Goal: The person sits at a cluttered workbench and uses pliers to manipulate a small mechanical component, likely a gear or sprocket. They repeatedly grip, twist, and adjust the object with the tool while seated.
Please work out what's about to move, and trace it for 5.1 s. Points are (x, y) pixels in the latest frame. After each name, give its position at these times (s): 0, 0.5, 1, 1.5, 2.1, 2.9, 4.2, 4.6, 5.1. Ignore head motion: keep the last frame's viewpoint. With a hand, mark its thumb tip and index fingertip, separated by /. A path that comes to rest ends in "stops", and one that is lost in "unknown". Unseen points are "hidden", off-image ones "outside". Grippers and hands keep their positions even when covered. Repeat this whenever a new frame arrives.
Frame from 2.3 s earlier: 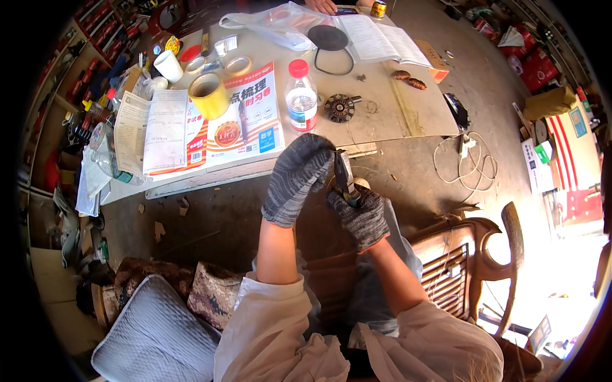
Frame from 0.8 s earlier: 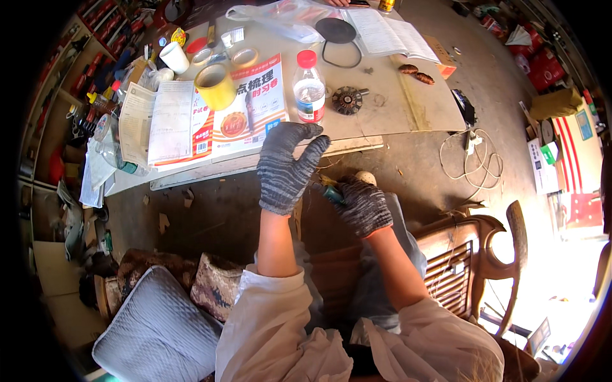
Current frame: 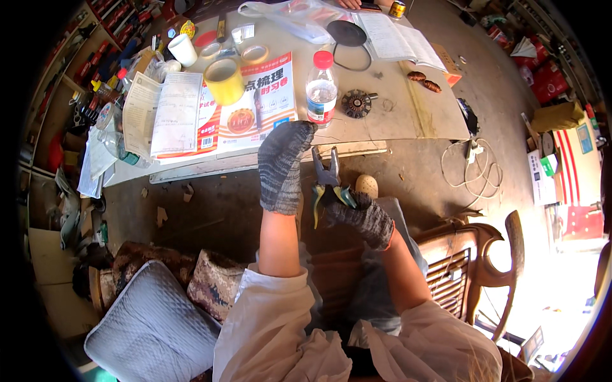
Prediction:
pliers with green and yellow handles: (328, 179) (345, 173) (348, 172) (347, 173) (347, 173) (349, 174) stops
thin copper wire: (330, 138) (349, 125) (361, 125) (361, 124) (362, 126) (365, 135) stops
left hand: (305, 133)/(306, 126) (312, 135)/(309, 123) (319, 136)/(320, 129) (318, 135)/(319, 128) (318, 135)/(319, 127) (332, 138)/(329, 134) (319, 132)/(318, 129) (320, 131)/(321, 130) (322, 134)/(325, 129)
right hand: (328, 217)/(322, 206) (332, 199)/(334, 181) (333, 201)/(337, 185) (331, 200)/(335, 188) (331, 199)/(337, 188) (334, 194)/(341, 182) (329, 209)/(333, 192) stops

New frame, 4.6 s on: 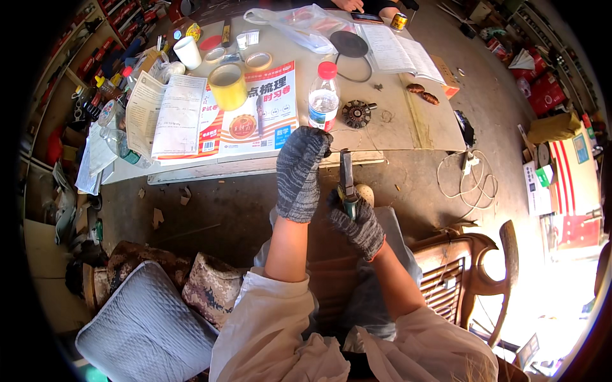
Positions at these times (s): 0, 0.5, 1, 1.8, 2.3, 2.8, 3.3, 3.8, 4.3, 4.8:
thin copper wire: (361, 144) (362, 145) (364, 146) (367, 146) (367, 146) (367, 146) (369, 148) (371, 148) stops
right hand: (329, 215)/(334, 198) (330, 215)/(334, 199) (342, 210)/(332, 196) (334, 213)/(334, 201) stops

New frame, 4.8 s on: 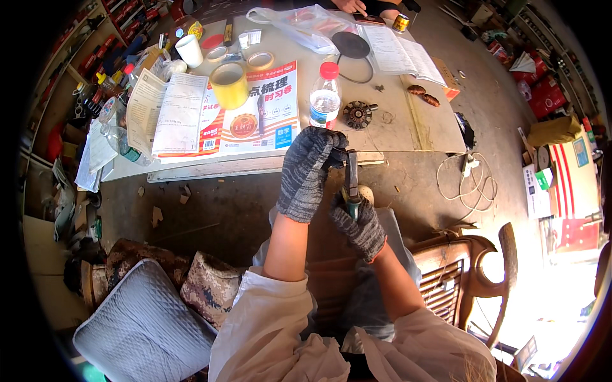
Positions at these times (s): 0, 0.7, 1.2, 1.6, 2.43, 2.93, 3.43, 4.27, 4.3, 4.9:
thin copper wire: (375, 150) (374, 150) (375, 151) (376, 151) (358, 152) (338, 154) (358, 152) (357, 151) (357, 151) (370, 144)
left hand: (326, 139)/(330, 136) (320, 137)/(327, 133) (328, 139)/(333, 135) (338, 148)/(339, 138) (336, 150)/(340, 143) (318, 145)/(321, 136) (339, 156)/(349, 149) (346, 161)/(351, 152) (346, 161)/(351, 152) (351, 163)/(356, 153)

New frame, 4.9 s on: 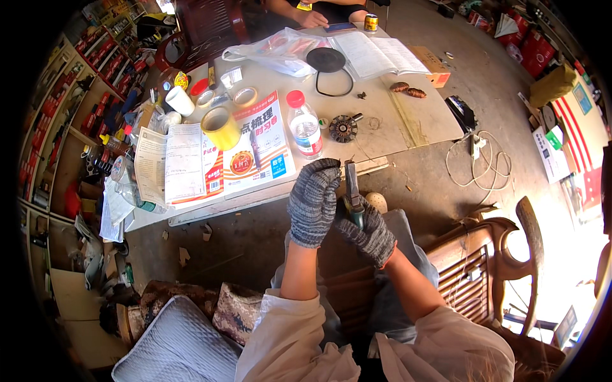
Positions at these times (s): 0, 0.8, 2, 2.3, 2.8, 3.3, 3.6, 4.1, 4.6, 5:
pliers with green and yellow handles: (354, 198) (352, 202) (352, 202) (352, 202) (352, 202) (386, 183) (353, 203) (354, 202) (360, 199) (382, 187)
thin copper wire: (350, 159) (347, 164) (346, 166) (346, 166) (343, 166) (326, 204) (338, 169) (343, 170) (342, 167) (337, 231)
left hand: (335, 181)/(337, 171) (330, 179)/(334, 165) (331, 180)/(336, 167) (331, 183)/(336, 168) (329, 182)/(333, 168) (301, 170)/(306, 162) (321, 173)/(326, 163) (326, 177)/(331, 167) (326, 172)/(330, 164) (342, 186)/(347, 178)
right hand: (338, 224)/(337, 207) (335, 225)/(340, 212) (335, 223)/(340, 206) (334, 227)/(339, 212) (339, 219)/(348, 205) (363, 203)/(365, 194) (339, 229)/(342, 205) (336, 226)/(341, 207) (343, 222)/(346, 207) (360, 197)/(360, 190)

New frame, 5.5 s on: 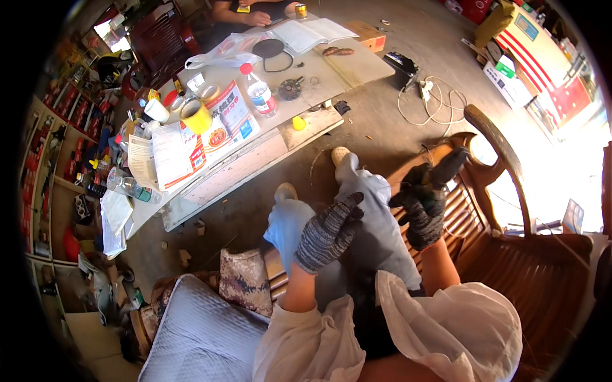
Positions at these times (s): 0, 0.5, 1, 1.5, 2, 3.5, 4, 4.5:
pliers with green and yellow handles: (438, 178) (510, 208) (485, 194) (450, 183) (421, 184) (395, 220) (377, 265) (378, 265)
thin copper wire: (314, 164) (324, 179) (333, 192) (341, 204) (339, 210) (335, 230) (345, 233) (356, 233)
left hand: (354, 222)/(355, 200) (364, 266)/(374, 241) (381, 228)/(381, 218) (326, 270)/(328, 261) (349, 278)/(340, 250) (327, 270)/(321, 260) (332, 272)/(330, 263) (342, 270)/(334, 262)
right hand: (403, 194)/(403, 185) (489, 210)/(484, 193) (467, 200)/(462, 191) (438, 186)/(434, 185) (410, 188)/(407, 190) (388, 246)/(385, 236) (373, 290)/(364, 264) (376, 290)/(364, 265)

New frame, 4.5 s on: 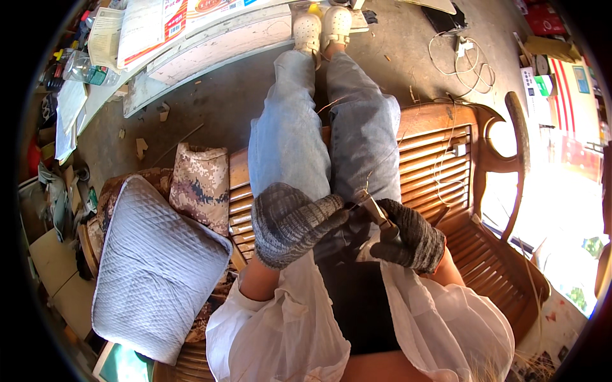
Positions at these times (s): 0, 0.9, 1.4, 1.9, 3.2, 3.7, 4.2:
pliers with green and yellow handles: (383, 221) (383, 220) (385, 214) (376, 212) (372, 210) stops
thin copper wire: (371, 172) (365, 174) (370, 169) (373, 156) (357, 165) (358, 161) (361, 143)
left hand: (339, 217)/(336, 205) (338, 213)/(337, 201) (345, 204)/(347, 183) (343, 203)/(353, 184) (332, 195)/(341, 174) stops
right hand: (373, 253)/(363, 212) (372, 245)/(366, 222) (370, 227)/(373, 217) (370, 222)/(372, 208) (364, 226)/(365, 213) (366, 224)/(368, 206) (365, 221)/(366, 207)

